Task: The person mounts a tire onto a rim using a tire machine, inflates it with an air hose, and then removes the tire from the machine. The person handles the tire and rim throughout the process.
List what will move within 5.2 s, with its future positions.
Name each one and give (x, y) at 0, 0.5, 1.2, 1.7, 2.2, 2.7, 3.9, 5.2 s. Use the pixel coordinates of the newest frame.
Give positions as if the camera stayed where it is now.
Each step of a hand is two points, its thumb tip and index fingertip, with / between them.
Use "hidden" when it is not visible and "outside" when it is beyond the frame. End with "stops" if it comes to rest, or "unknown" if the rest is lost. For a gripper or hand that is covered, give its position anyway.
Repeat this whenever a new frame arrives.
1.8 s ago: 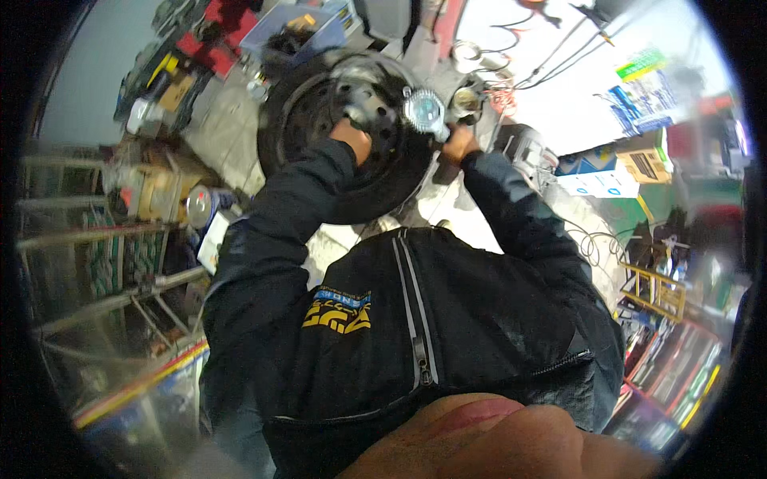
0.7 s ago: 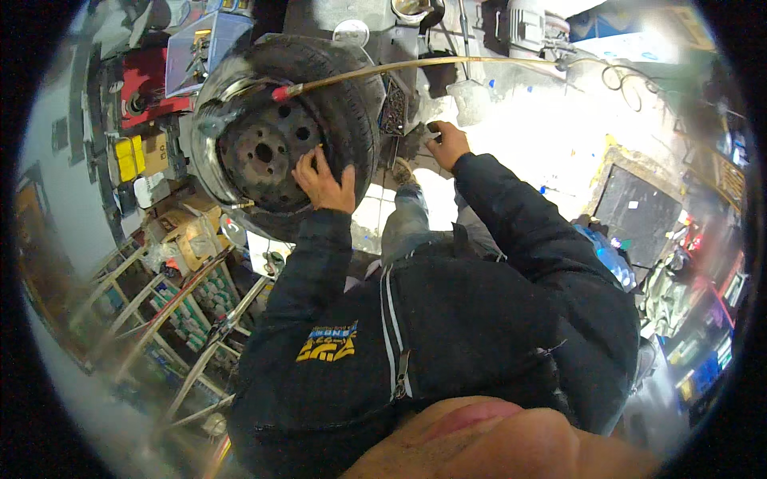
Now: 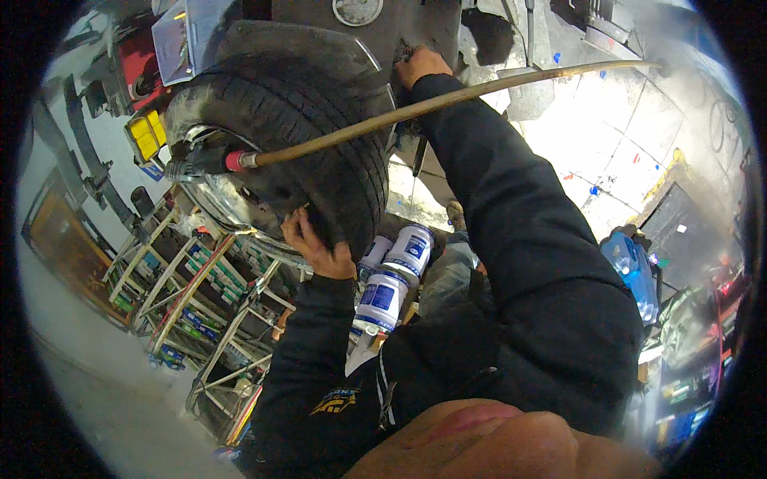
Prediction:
blue valve core screwdriver: hidden (411, 68) (468, 15) (461, 13) (450, 98) (334, 300) (326, 265) (292, 403)
small metal valve core: hidden hidden hidden hidden hidden hidden (250, 319) (246, 393)
left hand: (341, 239)/(303, 208) (346, 244)/(303, 211) (351, 245)/(306, 215) (354, 242)/(310, 214) (356, 225)/(311, 201) (311, 252)/(340, 263) (245, 320)/(252, 314) (238, 421)/(232, 421)
right hand: (401, 63)/(421, 60) (398, 5)/(399, 0) outside (368, 4)/outside (435, 111)/(444, 91) (339, 305)/(315, 287) (297, 263)/(316, 240) (308, 458)/(291, 426)

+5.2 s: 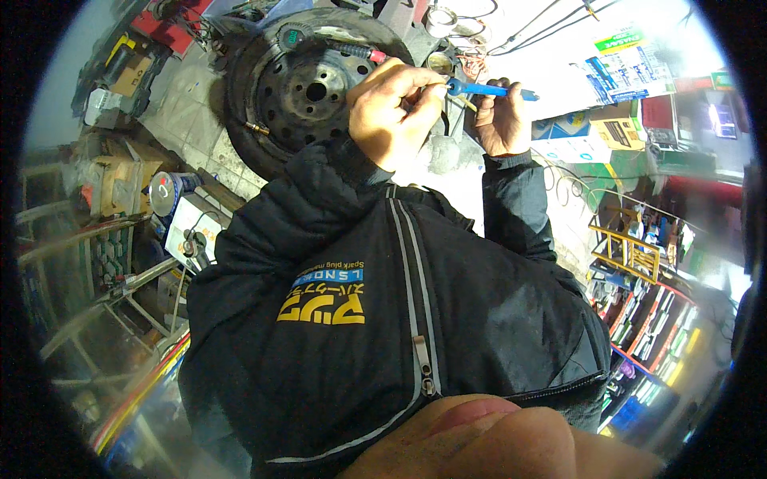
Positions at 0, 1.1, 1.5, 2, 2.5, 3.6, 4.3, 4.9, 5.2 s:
blue valve core screwdriver: (489, 90) (395, 65) (397, 68) (404, 80) (325, 92) (322, 71) (340, 76) (356, 73) (350, 82)
left hand: (439, 90)/(437, 82) (374, 125)/(371, 111) (375, 125)/(373, 110) (376, 122)/(373, 108) (373, 122)/(365, 110) (365, 113)/(360, 100) (373, 114)/(371, 105) stops
right hand: (520, 89)/(503, 84) (380, 86)/(384, 77) (381, 87)/(385, 78) (387, 96)/(388, 87) (357, 107)/(354, 103) (352, 94)/(348, 86) (362, 97)/(364, 89) (357, 100)/(362, 87) (363, 101)/(361, 86)

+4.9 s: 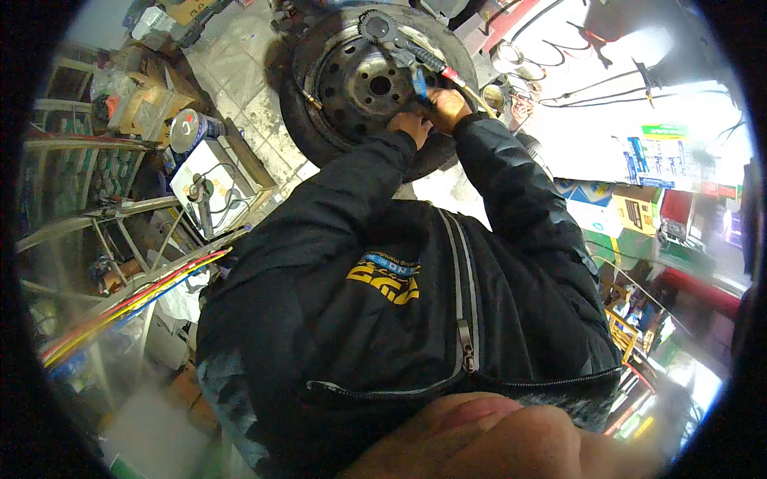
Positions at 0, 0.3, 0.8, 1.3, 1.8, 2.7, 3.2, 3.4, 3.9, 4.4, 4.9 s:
blue valve core screwdriver: (421, 84) (412, 90) (395, 83) (392, 85) (391, 78) (397, 75) (410, 88) (418, 89) (481, 81) (455, 186) (422, 161)
left hand: (430, 124)/(421, 115) (425, 128)/(420, 117) (420, 125)/(420, 112) (407, 122)/(400, 115) (418, 133)/(414, 132) (406, 134)/(412, 131) (428, 147)/(425, 137) (429, 151)/(429, 139) (423, 139)/(419, 129) (419, 127)/(422, 125) (416, 127)/(418, 118)
right hand: (414, 111)/(421, 99) (418, 113)/(420, 98) (419, 115)/(420, 108) (410, 112)/(410, 102) (411, 115)/(412, 100) (412, 116)/(417, 102) (419, 121)/(425, 110) (419, 118)/(428, 109) (471, 93)/(479, 87) (433, 201)/(437, 200) (407, 178)/(414, 183)

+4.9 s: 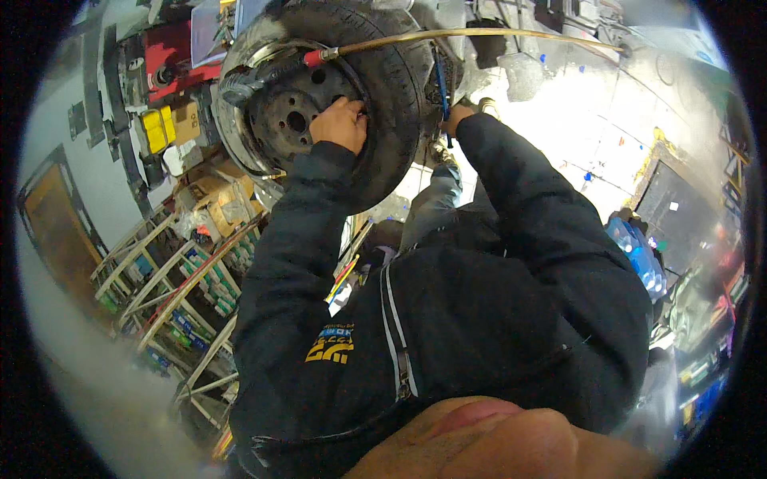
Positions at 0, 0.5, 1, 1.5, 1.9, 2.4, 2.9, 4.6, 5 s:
digital tire inflator gauge with air hose: (254, 81) (254, 81) (254, 81) (261, 74) (397, 27) (610, 452) (635, 419) (595, 380) (637, 209)
left hand: (364, 118)/(360, 104) (364, 124)/(361, 113) (369, 125)/(367, 111) (275, 173)/(273, 164) (288, 165)/(284, 152) (376, 103)/(375, 96) (374, 114)/(374, 108) (386, 99)/(413, 63) (250, 52)/(248, 41)
right hand: (440, 127)/(453, 124) (430, 100)/(446, 100) (422, 77)/(429, 65) (319, 55)/(313, 30) (416, 102)/(429, 54) (612, 395)/(678, 350) (640, 349)/(674, 327) (453, 389)/(490, 357) (471, 350)/(503, 299)

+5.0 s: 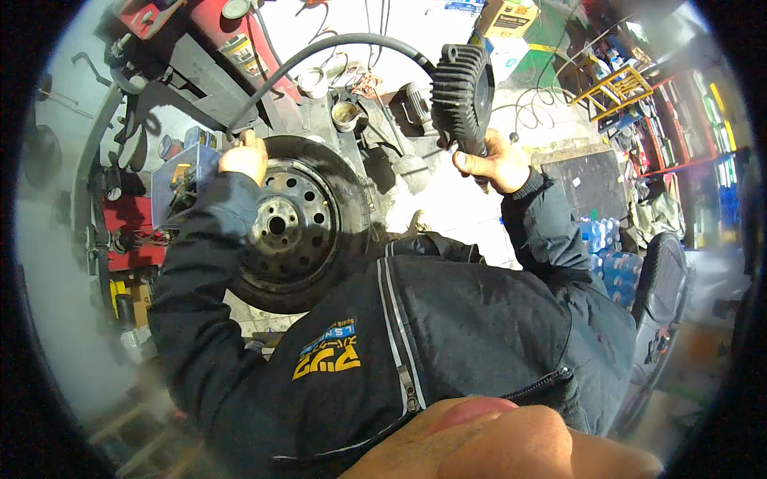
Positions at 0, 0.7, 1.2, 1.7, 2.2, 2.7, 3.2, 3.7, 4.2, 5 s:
digital tire inflator gauge with air hose: (464, 98) (420, 100) (403, 114) (392, 138) (371, 171) (365, 181) stops
left hand: (255, 152)/(252, 145) (290, 191)/(298, 180) (312, 205)/(311, 200) (322, 206)/(317, 203) (322, 204)/(317, 203) (320, 208)/(317, 202) stops
right hand: (454, 161)/(447, 147) (423, 150)/(422, 143) (411, 160)/(412, 153) (404, 186)/(410, 176) (394, 202)/(406, 192) (392, 206)/(402, 197) (395, 206)/(404, 196) stops

